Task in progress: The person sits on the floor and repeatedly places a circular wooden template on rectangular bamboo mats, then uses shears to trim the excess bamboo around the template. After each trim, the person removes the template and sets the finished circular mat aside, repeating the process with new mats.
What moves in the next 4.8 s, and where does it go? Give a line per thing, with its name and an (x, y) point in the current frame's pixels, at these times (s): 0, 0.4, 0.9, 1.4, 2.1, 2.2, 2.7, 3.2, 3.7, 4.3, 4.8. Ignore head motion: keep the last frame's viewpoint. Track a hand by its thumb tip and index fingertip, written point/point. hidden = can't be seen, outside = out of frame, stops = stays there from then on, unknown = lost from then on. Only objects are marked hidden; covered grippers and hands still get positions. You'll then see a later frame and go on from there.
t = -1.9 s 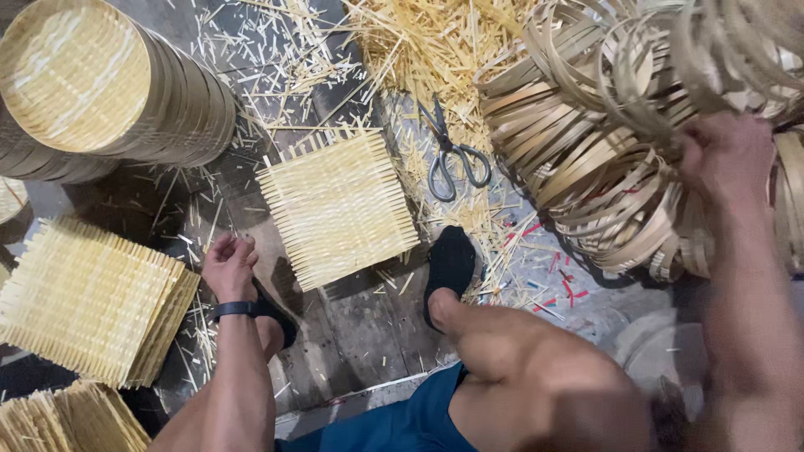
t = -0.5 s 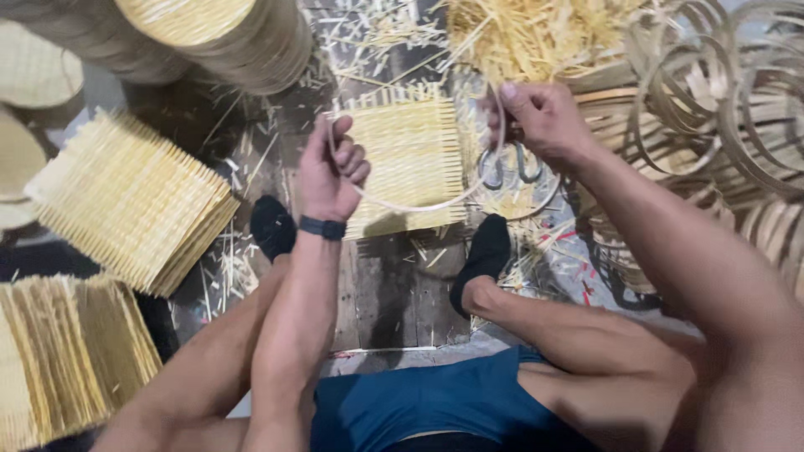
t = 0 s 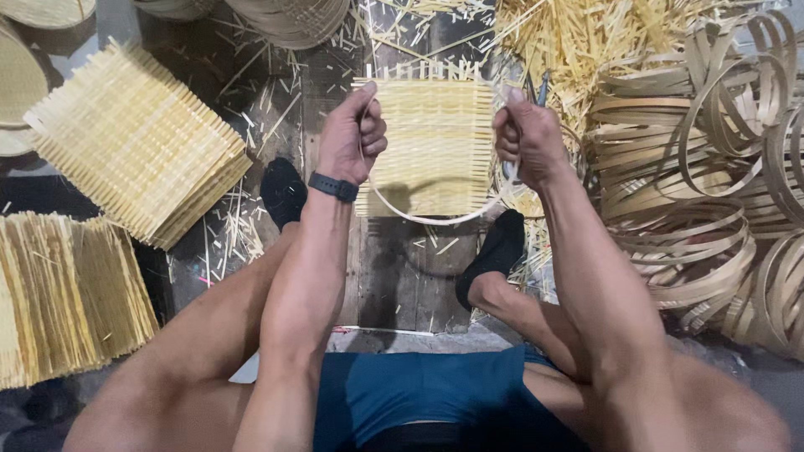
thin bamboo hoop: (437, 148) (423, 141) (426, 139) (426, 144) (430, 146) (432, 143) (431, 140) (426, 150) (422, 153) (421, 142) (426, 150)
woven bamboo mat: (425, 144) (425, 144) (425, 144) (425, 144) (431, 129) (432, 123) (437, 121) (427, 139) (423, 144) (423, 135) (430, 143)
left hand: (366, 85)/(367, 111) (365, 130)/(360, 117) (371, 137)/(363, 132) (371, 140)/(365, 138) (398, 102)/(386, 86) (419, 89)/(414, 79) (421, 88)/(418, 88) (419, 91)/(406, 104) (415, 92)/(398, 105) (378, 117)/(371, 118) (418, 105)/(396, 76)
right hand: (513, 97)/(501, 127) (478, 131)/(484, 125) (482, 134)/(487, 130) (481, 136)/(486, 130) (417, 177)/(431, 133) (397, 199)/(401, 148) (400, 199)/(398, 157) (440, 87)/(440, 94) (454, 98)/(454, 120) (387, 83)/(407, 84) (510, 110)/(518, 98)

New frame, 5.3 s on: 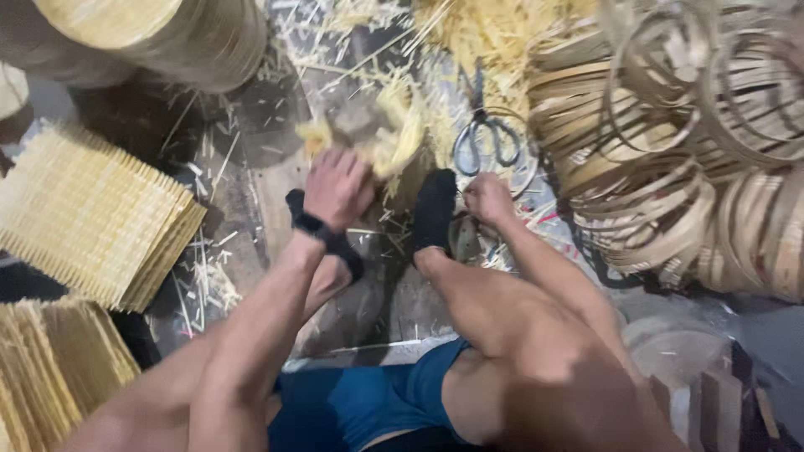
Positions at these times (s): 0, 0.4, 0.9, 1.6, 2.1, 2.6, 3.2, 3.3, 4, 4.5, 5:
thin bamboo hoop: (367, 136) (352, 171) (340, 174) (382, 159) (379, 158) (375, 159) (371, 159) (373, 159) (365, 157) (366, 140) (364, 143)
woven bamboo mat: (377, 132) (356, 168) (343, 174) (383, 161) (382, 159) (376, 161) (373, 161) (373, 162) (368, 160) (368, 142) (365, 146)
round wooden template with handle: hidden (351, 168) (334, 173) (382, 159) (380, 158) (376, 159) (372, 159) (373, 161) (366, 159) (366, 142) (364, 145)
large metal shears: (481, 119) (481, 119) (481, 119) (481, 119) (481, 119) (467, 131) (446, 137) (453, 135) (458, 13) (494, 93) (466, 153)
thin bamboo hoop: (492, 158) (652, 100) hidden hidden hidden hidden hidden hidden hidden hidden hidden
left hand: (368, 180)/(365, 167) (365, 210)/(339, 192) (315, 197)/(283, 179) (270, 183)/(242, 163) (396, 187)/(373, 128) (384, 187)/(374, 128) (384, 189)/(375, 133) (386, 190)/(373, 132) (376, 191)/(369, 134) (393, 174)/(367, 115) (396, 173)/(367, 120)
right hand: (465, 195)/(467, 191) (618, 140)/(612, 135) (366, 214)/(335, 153) (361, 186)/(348, 139) (465, 156)/(491, 129) (472, 166)/(486, 153) (463, 152)/(444, 162) (456, 161)/(448, 165) (459, 14)/(455, 21) (457, 131)/(461, 130) (457, 170)/(479, 168)

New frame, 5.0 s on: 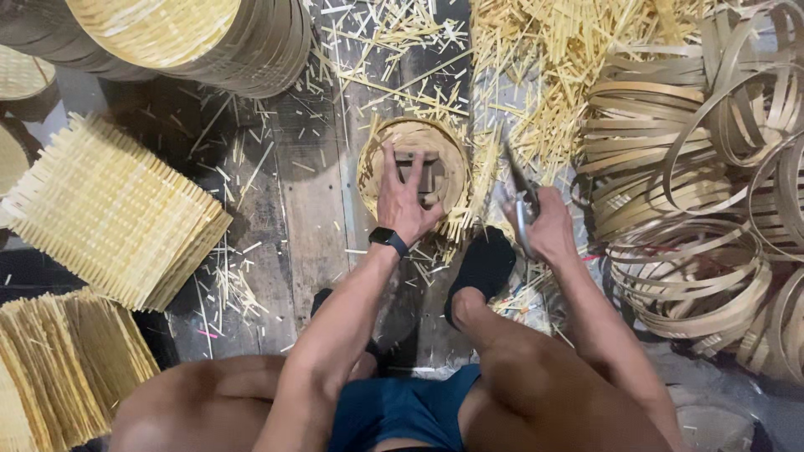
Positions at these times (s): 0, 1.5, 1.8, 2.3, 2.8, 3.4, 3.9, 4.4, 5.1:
thin bamboo hoop: (413, 169) (417, 172) (413, 177) (417, 181) (417, 186) (409, 179) (413, 180) stops
round wooden template with handle: (413, 171) (419, 173) (416, 179) (418, 183) (417, 187) (409, 179) (413, 181) stops
large metal shears: (521, 195) (477, 141) (492, 152) (481, 157) (473, 141) (488, 151) (486, 147) (483, 150) (476, 142)
left hand: (442, 203)/(421, 147) (451, 178)/(403, 145) (448, 195)/(413, 142) (446, 209)/(427, 152) (445, 210)/(436, 162) (438, 205)/(435, 168) (435, 206)/(416, 154) (425, 219)/(437, 165) (444, 201)/(408, 162)
right hand: (507, 208)/(531, 208) (489, 165)/(506, 146) (491, 171)/(518, 160) (482, 178)/(509, 156) (480, 164)/(506, 144) (513, 169)/(516, 149) (501, 172)/(516, 157) (491, 173)/(518, 153) (489, 154)/(507, 155)

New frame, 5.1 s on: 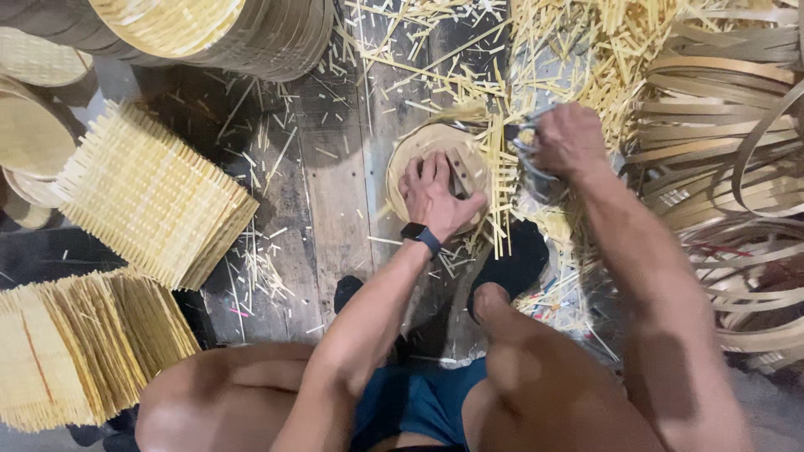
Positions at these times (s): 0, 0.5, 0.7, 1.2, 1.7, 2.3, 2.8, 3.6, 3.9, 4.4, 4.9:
thin bamboo hoop: (442, 178) (445, 184) (444, 184) (439, 191) (440, 182) (453, 184) (459, 186) (462, 187) (470, 170) (459, 168) (467, 156)
woven bamboo mat: (443, 177) (445, 184) (444, 184) (439, 191) (440, 182) (453, 184) (459, 186) (462, 187) (470, 170) (459, 168) hidden
round wooden template with handle: (442, 178) (445, 184) (444, 184) (439, 191) (440, 182) (453, 185) (459, 187) (462, 188) (469, 168) (460, 168) (479, 161)
large metal shears: (518, 132) (526, 145) (502, 140) (501, 145) (587, 107) (575, 123) stops
strip of bamboo mat trimmings: (500, 178) (500, 178) (502, 167) (501, 180) (503, 160) (628, 40) hidden hidden hidden hidden hidden
left hand: (479, 196)/(441, 154) (468, 220)/(459, 164) (468, 226)/(464, 166) (458, 230)/(469, 186) (467, 188)/(450, 160) (439, 140)/(430, 126) (458, 131)/(451, 124) (410, 182)/(403, 179) (424, 209)/(430, 207) (418, 205)/(418, 202) (439, 182)/(434, 154)
right hand: (534, 141)/(555, 142) (549, 151)/(571, 151) (516, 160)/(557, 139) (511, 163)/(542, 139) (557, 121)/(595, 122) (605, 64)/(592, 58) (505, 161)/(515, 165) (513, 198)/(516, 202) (509, 204)/(503, 206) (502, 193)/(513, 185) (481, 186)/(483, 167)

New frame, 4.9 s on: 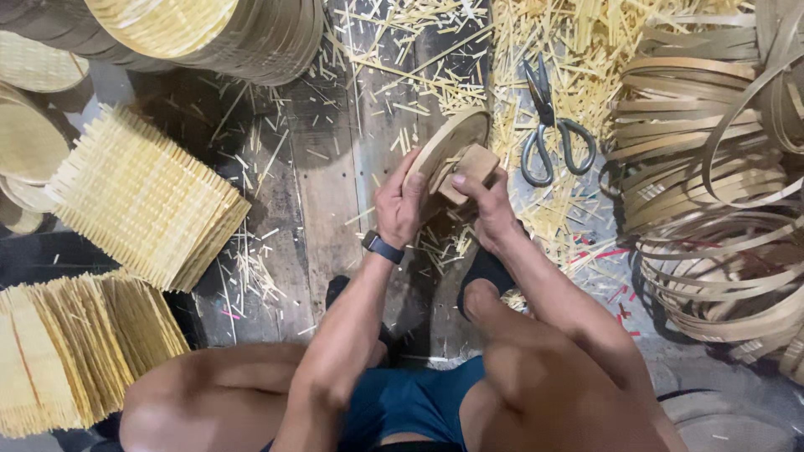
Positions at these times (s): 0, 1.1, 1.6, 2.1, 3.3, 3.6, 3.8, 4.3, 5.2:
thin bamboo hoop: (443, 153) (391, 156) (320, 2) (189, 8) outside hidden hidden hidden hidden
woven bamboo mat: hidden (391, 156) (320, 2) (189, 8) outside hidden hidden hidden hidden
round wooden template with handle: (455, 158) (518, 181) (473, 189) (482, 190) (378, 60) (383, 64) (388, 65) (384, 108) (410, 181)
tall stack of round bamboo trays: (214, 35) (214, 35) (214, 35) (214, 35) outside outside outside hidden hidden
left hand: (417, 176)/(413, 152) (453, 154)/(434, 133) (315, 82)/(323, 62) (215, 54)/(218, 25) outside/(223, 13) outside outside (345, 94)/(371, 105) (227, 233)/(196, 217)
right hand: (457, 180)/(460, 165) (546, 188)/(529, 167) (498, 209)/(486, 180) (508, 208)/(494, 184) (373, 99)/(363, 14) (381, 106)/(369, 25) (384, 109)/(374, 28) (387, 118)/(396, 47) (449, 184)/(452, 164)

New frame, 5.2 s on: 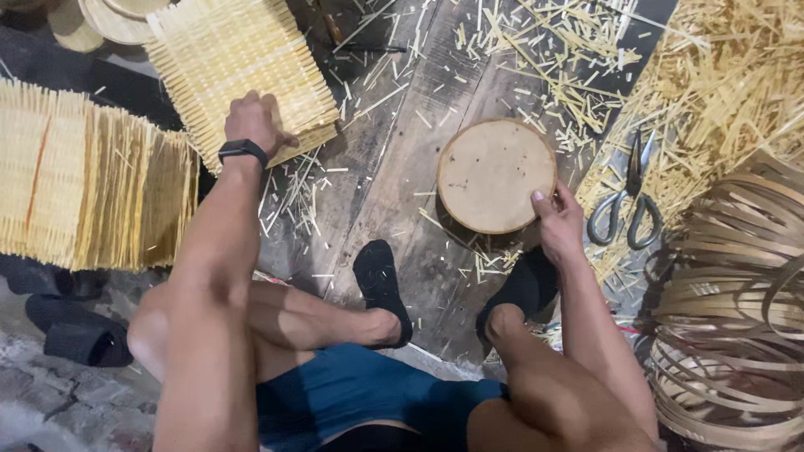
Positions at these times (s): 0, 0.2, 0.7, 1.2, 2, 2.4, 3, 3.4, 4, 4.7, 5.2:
woven bamboo mat: (241, 69) (241, 78) (245, 70) (406, 57) (500, 171) (495, 170) (529, 184) stops
thin bamboo hoop: hidden hidden hidden hidden hidden hidden outside (553, 199) (550, 183) (506, 179) (509, 175)
left hand: (296, 146)/(272, 116) (289, 141)/(266, 109) (280, 134)/(264, 111) (378, 127)/(382, 116) (433, 164)/(424, 153) (433, 169)/(425, 153) (445, 128)/(426, 108) (502, 115)/(519, 137) (484, 119)/(491, 143) (449, 161)/(448, 144) (455, 157)/(450, 144)
right hand: (534, 194)/(540, 178) (546, 197)/(542, 196) (548, 220)/(541, 219) (577, 216)/(558, 212) (540, 205)/(553, 200) (551, 210)/(581, 204) (736, 274)/(739, 272) (630, 242)/(644, 217) (633, 219)/(632, 206) (568, 194)/(577, 188) (568, 194)/(574, 192)

